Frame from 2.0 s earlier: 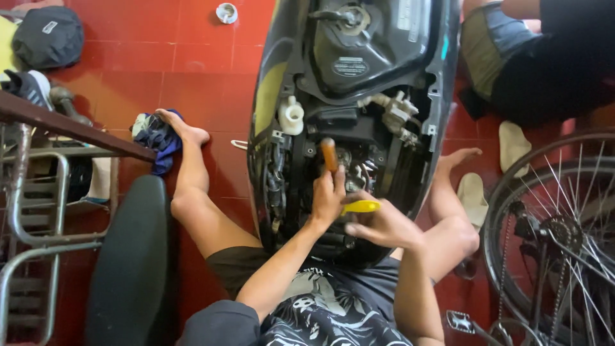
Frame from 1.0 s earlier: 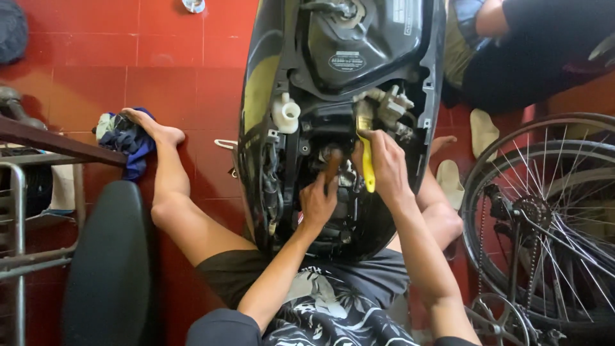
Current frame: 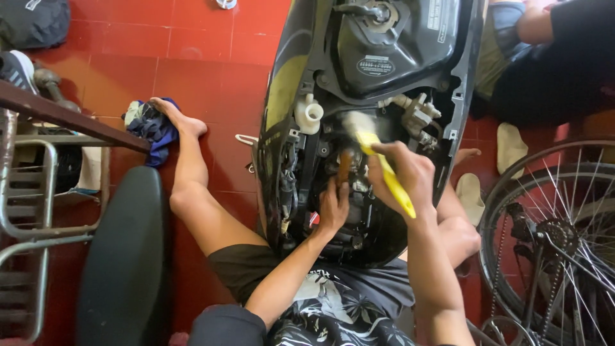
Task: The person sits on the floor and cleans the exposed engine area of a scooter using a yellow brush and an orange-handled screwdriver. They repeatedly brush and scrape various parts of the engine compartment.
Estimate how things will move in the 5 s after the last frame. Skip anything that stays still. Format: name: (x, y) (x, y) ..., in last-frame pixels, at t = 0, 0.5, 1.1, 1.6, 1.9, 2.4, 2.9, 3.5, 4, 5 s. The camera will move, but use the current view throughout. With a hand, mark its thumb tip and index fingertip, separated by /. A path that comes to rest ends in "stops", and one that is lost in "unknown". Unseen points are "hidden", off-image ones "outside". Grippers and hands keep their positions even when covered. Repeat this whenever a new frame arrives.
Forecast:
yellow paintbrush: (381, 163) (344, 128) (354, 121) (350, 121) (357, 137) (336, 161) (376, 166) (330, 176) (329, 183) (336, 196)
orange-handled screwdriver: (343, 171) (342, 174) (260, 193) (262, 176) (269, 201) (270, 202) (232, 174) (263, 218) (273, 237) (272, 234)
left hand: (348, 185)/(346, 180) (347, 184)/(343, 182) (289, 195)/(296, 203) (283, 187)/(253, 171) (273, 181)/(265, 174) (272, 180)/(266, 173) (265, 181)/(254, 171) (285, 223)/(255, 205) (267, 219)/(252, 204) (270, 217)/(252, 203)
right hand: (373, 155)/(372, 149) (340, 114)/(339, 120) (347, 104)/(338, 112) (343, 104)/(337, 108) (357, 125)/(346, 122) (337, 146)/(322, 155) (357, 158)/(346, 154) (336, 152)/(311, 159) (333, 181)/(317, 169) (335, 179)/(322, 188)

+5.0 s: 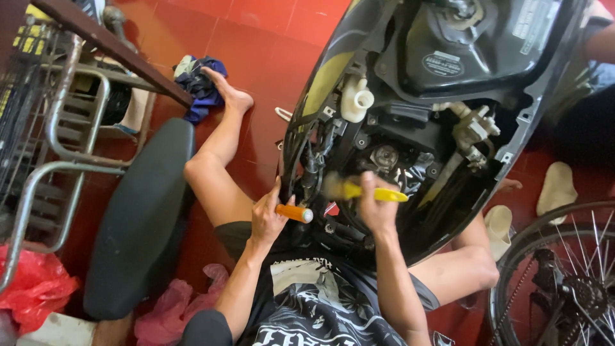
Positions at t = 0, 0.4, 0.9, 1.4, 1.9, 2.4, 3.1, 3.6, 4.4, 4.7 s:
yellow paintbrush: (363, 191) (355, 188) (367, 188) (380, 182) (356, 197) (372, 176) (327, 163) (342, 166) (333, 162) (350, 194)
orange-handled screwdriver: (290, 212) (288, 212) (289, 209) (299, 212) (287, 206) (293, 208) (291, 206) (289, 206) (290, 198) (290, 197)
left hand: (291, 195)/(279, 177) (288, 196)/(276, 178) (292, 197)/(279, 179) (301, 202)/(290, 187) (296, 198)/(280, 182) (299, 199)/(284, 186) (300, 199)/(285, 183) stops
right hand: (367, 174)/(351, 180) (359, 176)/(345, 172) (372, 171)/(357, 177) (386, 166)/(366, 174) (353, 183)/(349, 198) (356, 169)/(351, 159) (336, 169)/(336, 150) (334, 173)/(329, 156) (331, 175)/(327, 149) (342, 200)/(338, 188)

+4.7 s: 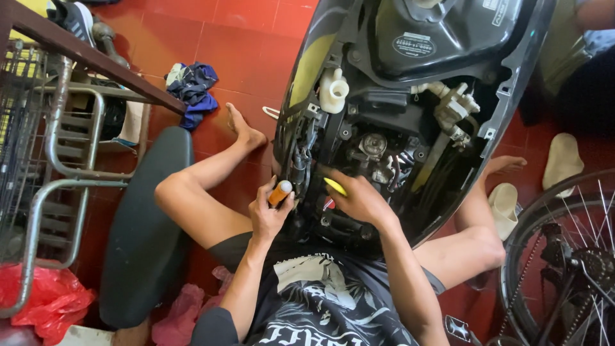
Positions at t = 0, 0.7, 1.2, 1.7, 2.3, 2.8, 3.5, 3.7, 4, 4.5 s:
yellow paintbrush: (336, 187) (306, 211) (290, 225) (287, 224) (279, 219) (405, 224) (393, 189) (377, 204) (420, 217) (446, 220)
orange-handled screwdriver: (279, 195) (268, 221) (266, 222) (262, 236) (231, 230) (294, 228) (344, 171) (370, 159) (381, 162) (420, 186)
left hand: (292, 193)/(275, 180) (277, 234)/(270, 234) (274, 235)/(266, 232) (264, 255)/(261, 257) (240, 241)/(233, 248) (296, 241)/(295, 235) (362, 172)/(365, 166) (373, 164)/(379, 153) (383, 172)/(388, 161) (360, 188)/(359, 167)
right hand: (328, 194)/(324, 182) (299, 215)/(304, 212) (290, 232)/(298, 222) (284, 226)/(295, 224) (284, 224)/(288, 222) (375, 221)/(366, 206) (386, 183)/(382, 194) (369, 195)/(368, 205) (413, 194)/(409, 184) (434, 186)/(437, 186)

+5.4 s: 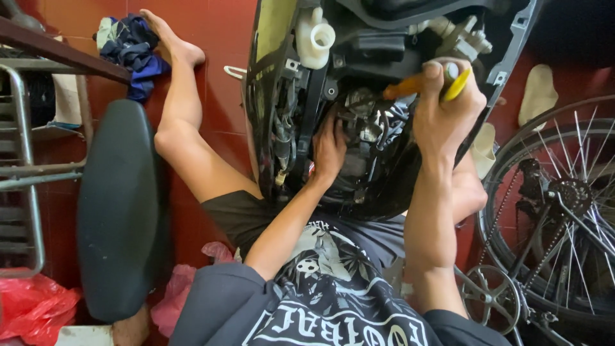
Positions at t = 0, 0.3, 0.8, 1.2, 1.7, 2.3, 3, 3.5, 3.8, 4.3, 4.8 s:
yellow paintbrush: (455, 87) (457, 76) (456, 72) (426, 57) (422, 49) (414, 45) (430, 50) (438, 74) (448, 81) (429, 101) (412, 112)
orange-handled screwdriver: (406, 87) (406, 81) (406, 78) (390, 68) (387, 65) (385, 66) (395, 70) (394, 80) (399, 85) (395, 113) (388, 118)
right hand: (435, 65)/(433, 73) (435, 58)/(433, 68) (434, 52)/(433, 65) (402, 43)/(423, 30) (395, 34)/(413, 21) (399, 29)/(410, 21) (406, 42)/(429, 39) (404, 62)/(413, 61) (417, 71)/(420, 67) (400, 86)/(423, 91) (392, 99)/(413, 100)

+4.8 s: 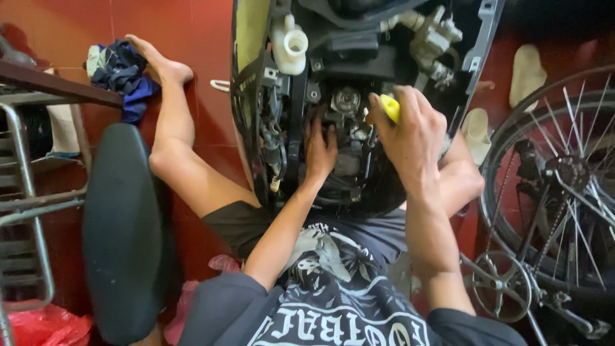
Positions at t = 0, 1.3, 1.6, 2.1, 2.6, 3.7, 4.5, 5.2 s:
yellow paintbrush: (393, 110) (356, 113) (338, 142) (428, 161) (441, 141) (396, 161) (359, 121) (353, 117)
orange-handled screwdriver: (371, 117) (340, 136) (337, 140) (332, 147) (329, 146) (331, 135) (318, 148) (323, 150)
left hand: (332, 128)/(324, 108) (352, 147)/(339, 121) (351, 146)/(345, 132) (352, 134)/(353, 129) (347, 136)/(347, 139) (345, 118)/(348, 109) (331, 124)/(335, 124) (332, 125)/(334, 124)
right hand: (372, 99)/(393, 97) (346, 123)/(353, 107) (334, 149)/(337, 131) (416, 144)/(418, 150) (445, 143)/(434, 140) (393, 150)/(390, 157) (358, 113)/(353, 107) (357, 109)/(350, 101)

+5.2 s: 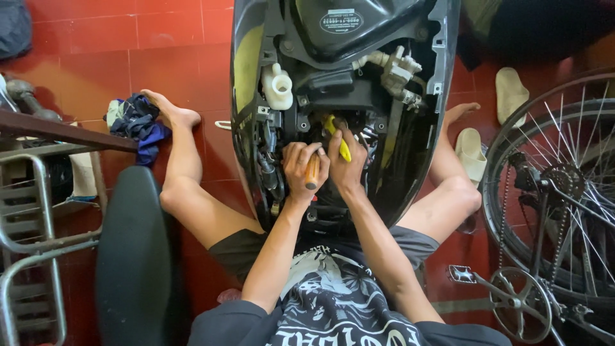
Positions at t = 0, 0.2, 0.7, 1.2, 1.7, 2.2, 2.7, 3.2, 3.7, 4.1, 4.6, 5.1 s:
yellow paintbrush: (338, 139) (343, 141) (336, 142) (355, 147) (354, 144) (370, 155) (365, 168) (356, 181) (358, 167) (357, 152) (362, 156) (362, 163)
right hand: (342, 132)/(334, 126) (345, 136)/(340, 125) (330, 137)/(326, 130) (357, 138)/(352, 131) (352, 137)/(351, 129) (361, 147)/(359, 145) (357, 161)/(357, 169) (349, 179)/(349, 181) (356, 178)/(361, 173) (356, 166)/(360, 166) (360, 169)/(364, 167) (359, 170)/(361, 166)

